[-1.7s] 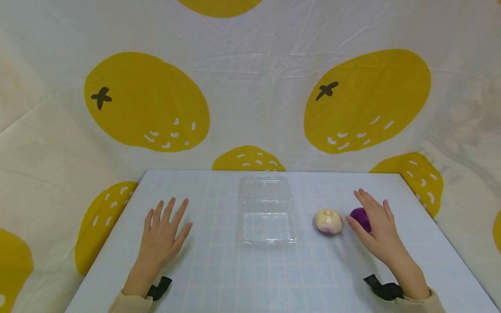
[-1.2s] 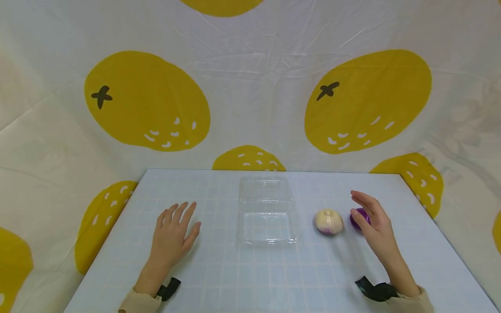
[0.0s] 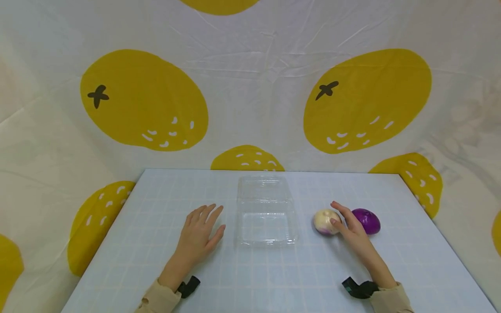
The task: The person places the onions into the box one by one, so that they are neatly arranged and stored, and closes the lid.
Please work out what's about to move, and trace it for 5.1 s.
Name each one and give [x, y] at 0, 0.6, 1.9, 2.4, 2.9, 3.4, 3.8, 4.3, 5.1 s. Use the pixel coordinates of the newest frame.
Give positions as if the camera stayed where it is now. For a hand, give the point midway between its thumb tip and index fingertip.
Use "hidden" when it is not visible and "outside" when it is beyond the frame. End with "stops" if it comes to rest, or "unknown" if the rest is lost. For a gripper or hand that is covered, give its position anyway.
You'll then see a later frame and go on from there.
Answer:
white onion: [327, 222] [327, 222] [328, 221] [328, 221] [326, 220] [322, 216] [316, 212] [309, 205] [293, 199]
left hand: [221, 219] [232, 221] unknown
right hand: [333, 213] [330, 215] [328, 221] [328, 221] [327, 220] [322, 215] [316, 211] [309, 203] [293, 198]

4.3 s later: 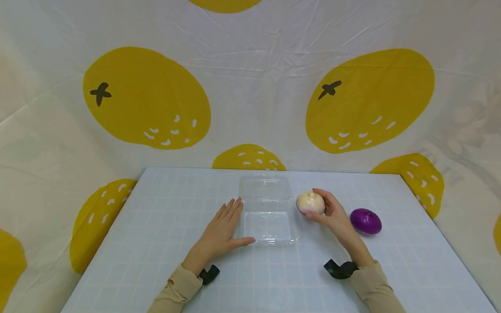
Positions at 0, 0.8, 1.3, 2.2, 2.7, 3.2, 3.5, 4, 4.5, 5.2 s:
white onion: [311, 204] [296, 198] [281, 198] [262, 211] [260, 217] [259, 219] stops
right hand: [311, 202] [295, 197] [280, 198] [260, 213] [257, 217] [257, 221] [258, 222] [256, 221] [259, 217] [287, 202]

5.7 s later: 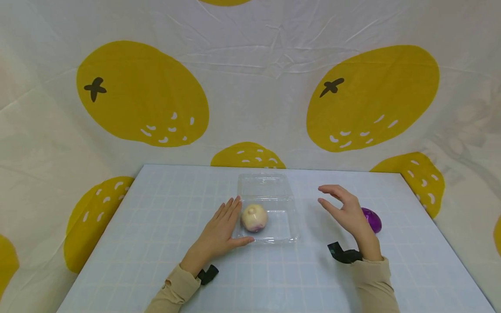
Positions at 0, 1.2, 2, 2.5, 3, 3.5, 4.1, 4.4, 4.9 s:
purple onion: [367, 220] [367, 220] [365, 218] [357, 214] [345, 209] [332, 205] [315, 203] [306, 204] [291, 211]
right hand: [321, 196] [363, 213] [364, 218] [356, 212] [345, 208] [331, 204] [313, 202] [305, 205] [288, 212]

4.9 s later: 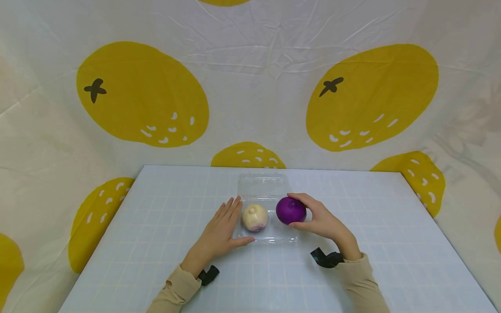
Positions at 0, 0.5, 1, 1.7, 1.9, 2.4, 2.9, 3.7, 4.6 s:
purple onion: [291, 210] [284, 218] [282, 221] [281, 224] stops
right hand: [289, 212] [280, 220] [278, 224] [278, 225] [277, 226] [276, 226] [276, 222] [297, 190] [290, 193]

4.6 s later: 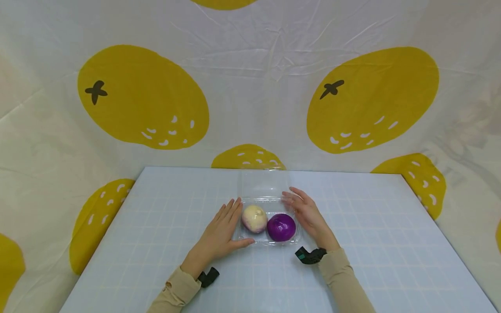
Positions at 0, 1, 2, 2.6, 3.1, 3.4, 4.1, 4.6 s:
clear plastic box with hinged lid: [268, 210] [267, 208] [268, 213] [268, 220] stops
right hand: [290, 195] [294, 193] [305, 189] [304, 204] [301, 222] [300, 229] [300, 239] [299, 245]

